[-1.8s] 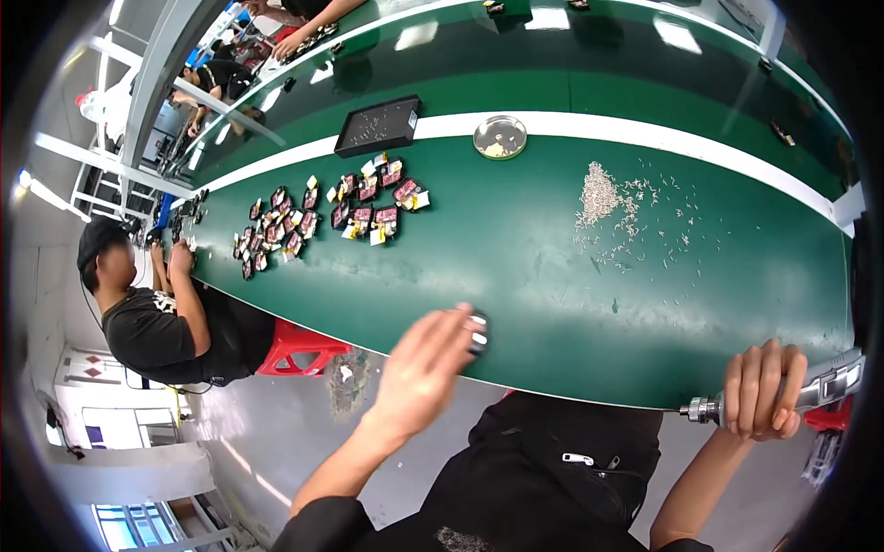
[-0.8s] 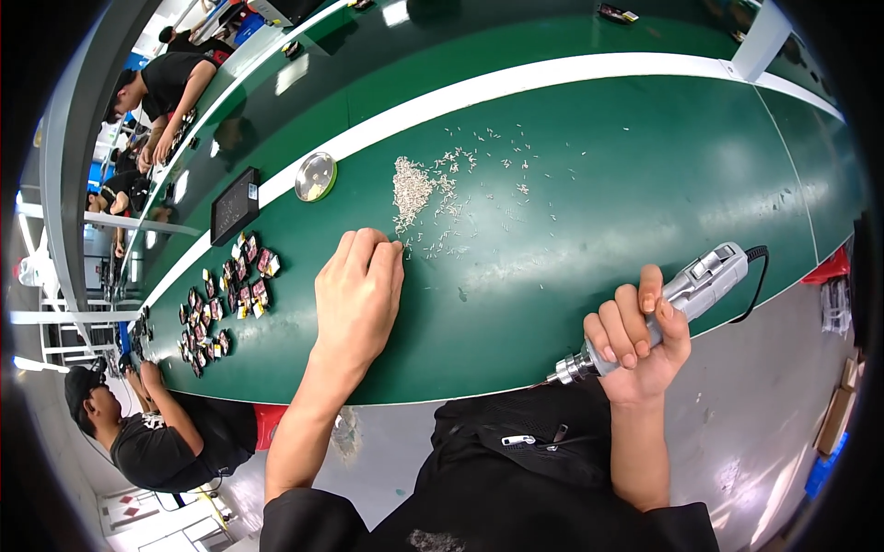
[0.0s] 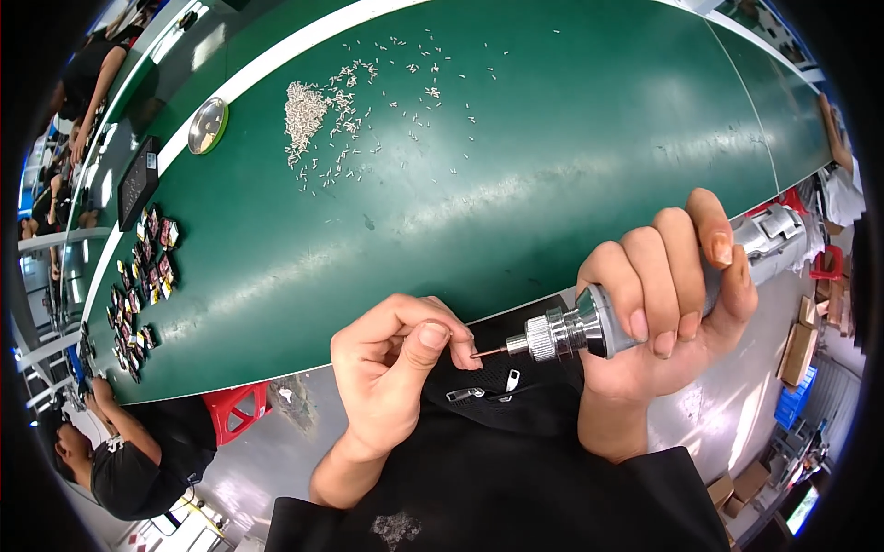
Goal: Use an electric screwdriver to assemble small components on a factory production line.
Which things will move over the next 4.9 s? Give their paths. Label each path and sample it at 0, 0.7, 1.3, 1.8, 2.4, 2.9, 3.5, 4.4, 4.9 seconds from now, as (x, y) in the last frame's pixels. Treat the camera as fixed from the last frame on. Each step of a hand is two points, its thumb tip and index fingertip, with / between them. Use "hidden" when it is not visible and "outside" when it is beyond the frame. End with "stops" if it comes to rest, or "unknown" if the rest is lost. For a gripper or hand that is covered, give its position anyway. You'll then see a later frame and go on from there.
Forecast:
silver electric screwdriver: (691, 283) (687, 288) (692, 207) (693, 196) (695, 201) (663, 260) (578, 311) (650, 233) (616, 219)
small black and red component: outside outside outside outside outside (441, 271) (474, 284) stops
tiny silver screw: hidden (493, 335) (534, 255) (555, 234) (544, 253) (493, 344) hidden hidden hidden
left hand: (441, 326)/(458, 333) (478, 326)/(481, 334) (508, 52)/(461, 86) outside (468, 4)/outside (411, 314)/(427, 261) (446, 310)/(456, 270) (439, 321)/(461, 278) (441, 316)/(460, 278)
right hand: (745, 252)/(720, 256) (737, 273)/(715, 267) (679, 194)/(670, 200) (674, 200)/(663, 203) (676, 201)/(664, 204) (660, 245)/(649, 248) (513, 324)/(509, 322) (711, 196)/(655, 201) (650, 183)/(610, 205)

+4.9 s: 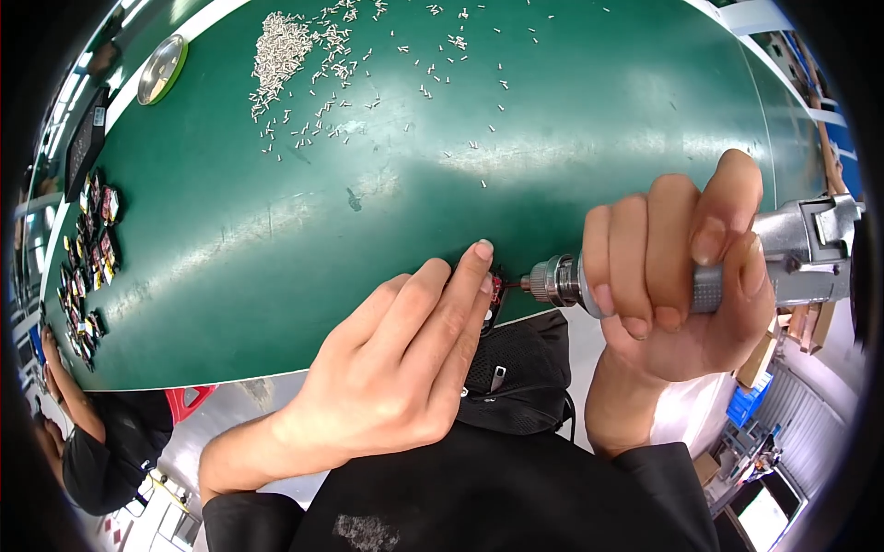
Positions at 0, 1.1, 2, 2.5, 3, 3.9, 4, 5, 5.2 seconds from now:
silver electric screwdriver: (718, 269) (771, 329) (706, 245) (710, 246) (707, 251) (704, 284) (705, 286) (746, 354) (741, 354)
small black and red component: (492, 297) (195, 342) hidden hidden hidden hidden hidden hidden hidden
tiny silver screw: hidden hidden hidden hidden (385, 253) hidden hidden (490, 385) (490, 387)
left hand: (435, 319)/(465, 278) (245, 339)/(221, 298) (263, 164)/(257, 145) (247, 173)/(242, 168) (312, 237)/(330, 222) (405, 245)/(415, 241) (400, 240)/(410, 239) (472, 364)/(481, 381) (473, 362)/(485, 384)
right hand: (764, 243)/(716, 251) (742, 394)/(747, 366) (700, 248)/(689, 245) (700, 249)/(686, 246) (699, 243)/(694, 239) (695, 275)/(689, 274) (695, 275)/(689, 274) (793, 333)/(789, 325) (793, 339)/(788, 327)

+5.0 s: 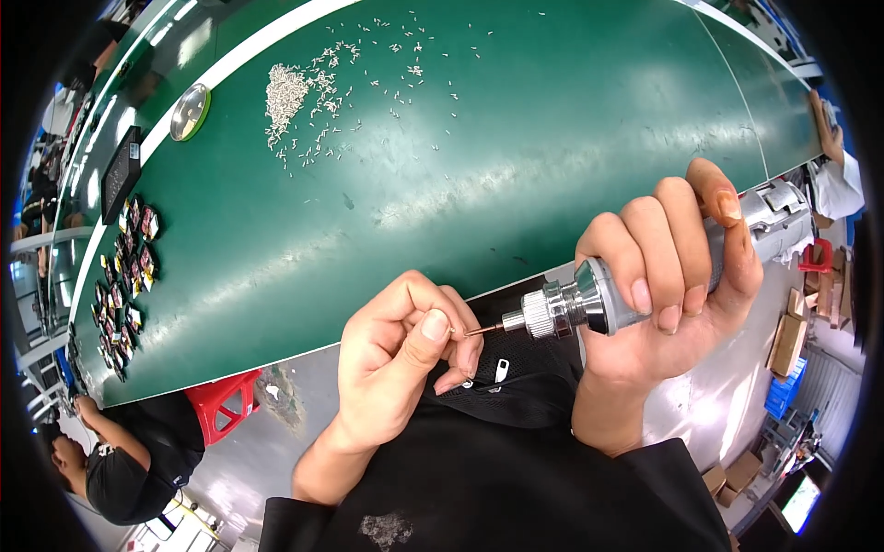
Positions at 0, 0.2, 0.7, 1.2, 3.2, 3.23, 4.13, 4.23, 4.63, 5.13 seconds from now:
silver electric screwdriver: (691, 262) (682, 262) (681, 260) (674, 253) (645, 193) (644, 198) (570, 286) (571, 282) (689, 219) (641, 182)
small black and red component: hidden hidden hidden hidden (375, 164) (374, 199) (466, 272) (466, 277) (474, 282) (485, 288)
tiny silver screw: (457, 333) (456, 333) (465, 325) (485, 309) hidden hidden hidden hidden hidden hidden
left hand: (439, 313)/(454, 334) (438, 310)/(458, 337) (446, 303)/(462, 333) (476, 302)/(475, 316) (371, 160)/(429, 102) (366, 199)/(423, 146) (436, 297)/(447, 258) (436, 301)/(446, 259) (425, 313)/(446, 263) (433, 313)/(451, 263)
right hand: (742, 231)/(727, 218) (740, 233)/(724, 219) (748, 243)/(726, 215) (742, 247)/(723, 212) (597, 189)/(592, 183) (598, 192)/(592, 186) (491, 309)/(486, 306) (496, 308)/(491, 304) (695, 202)/(651, 197) (638, 155)/(601, 171)

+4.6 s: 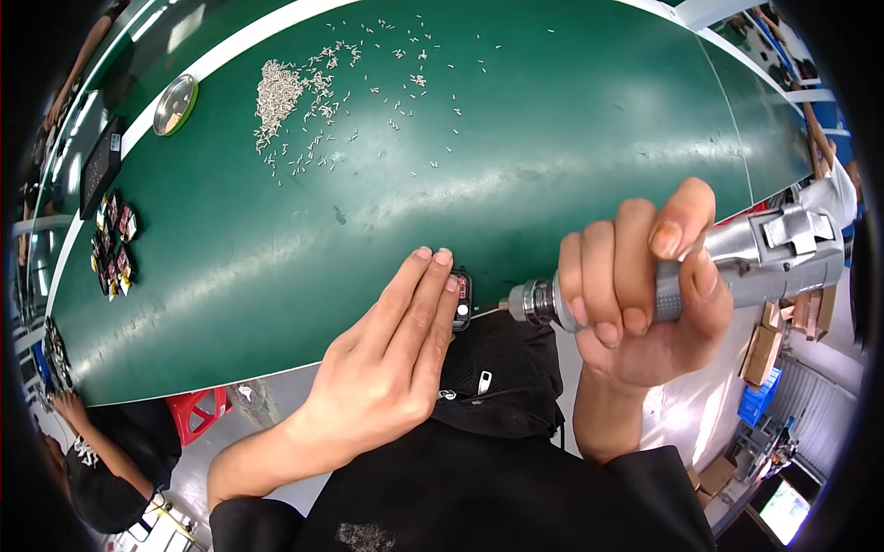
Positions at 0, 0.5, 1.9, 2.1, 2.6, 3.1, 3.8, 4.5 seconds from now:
silver electric screwdriver: (698, 273) (658, 234) (649, 219) (651, 216) (649, 224) (637, 212) (633, 215) (646, 214)
small black and red component: (460, 298) (472, 304) (74, 326) stops
left hand: (414, 332)/(438, 284) (422, 333)/(443, 284) (268, 233)/(253, 191) (263, 180)/(258, 147) (269, 182)/(269, 158) (266, 169)/(266, 155) (266, 142)/(255, 134) (301, 261)/(302, 253)
right hand: (705, 257)/(664, 248) (659, 207)/(618, 217) (631, 217)/(619, 217) (638, 215)/(626, 217) (628, 221)/(618, 223) (617, 206)/(605, 207) (614, 206)/(604, 208) (631, 204)/(622, 209)

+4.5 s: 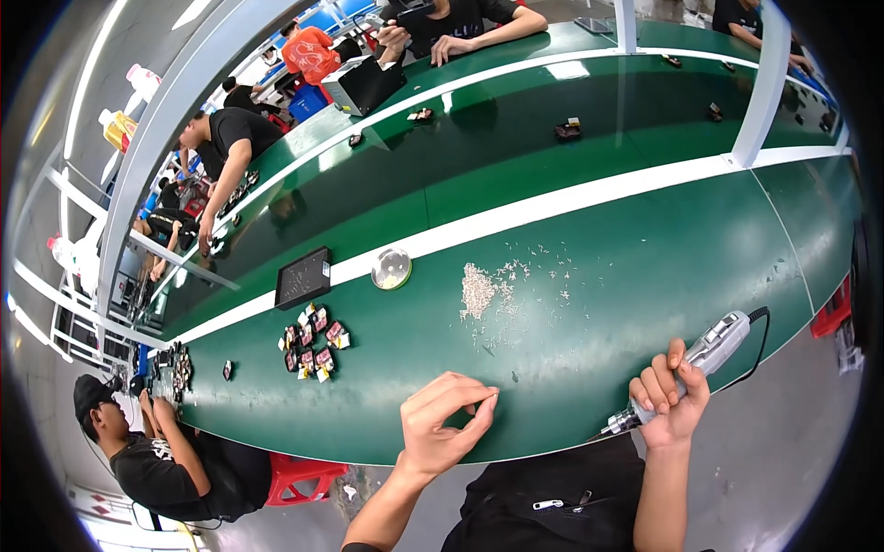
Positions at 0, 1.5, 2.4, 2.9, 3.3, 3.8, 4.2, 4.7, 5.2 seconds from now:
silver electric screwdriver: (695, 366) (707, 387) (704, 388) (694, 382) (696, 365) (705, 359) (706, 358) (694, 369) (651, 421)
small black and red component: (568, 130) (568, 130) (568, 130) (568, 130) (568, 130) (502, 144) (494, 147) (575, 403) (573, 410)
tiny silver screw: hidden (586, 432) (588, 434) (594, 430) (583, 409) (595, 409) (599, 409) hidden hidden
left hand: (486, 396)/(491, 391) (574, 434)/(581, 432) (575, 431)/(576, 428) (583, 438)/(582, 428) (478, 365)/(473, 388) (498, 161)/(479, 147) (479, 162)/(479, 140) (525, 430)/(563, 400) (546, 429)/(564, 406)
right hand: (685, 361)/(679, 366) (716, 366)/(708, 369) (706, 370)/(700, 374) (704, 361)/(697, 362) (700, 344)/(691, 343) (699, 356)/(688, 360) (690, 362)/(682, 365) (698, 360)/(690, 364) (642, 423)/(633, 427)

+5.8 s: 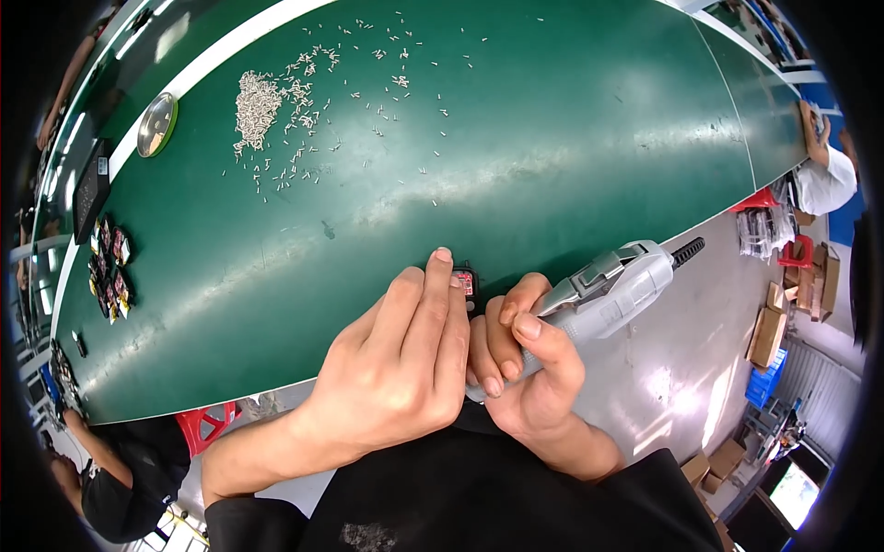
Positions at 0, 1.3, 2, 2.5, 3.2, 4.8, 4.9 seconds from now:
silver electric screwdriver: (573, 310) (613, 232) (723, 289) (628, 189) (641, 206) (662, 292) (663, 290)
small black and red component: (464, 286) (466, 295) (379, 340) (79, 339) stops
left hand: (432, 323)/(439, 278) (420, 334)/(444, 288) (375, 361)/(373, 317) (174, 280)/(145, 248) (217, 172)/(212, 164) (445, 346)/(444, 363) (450, 346)/(448, 362)
right hand: (525, 316)/(516, 316) (662, 201)/(626, 227) (718, 383)/(723, 338) (619, 176)/(605, 183) (635, 195)/(624, 203) (722, 258)/(705, 252) (720, 255)/(703, 249)

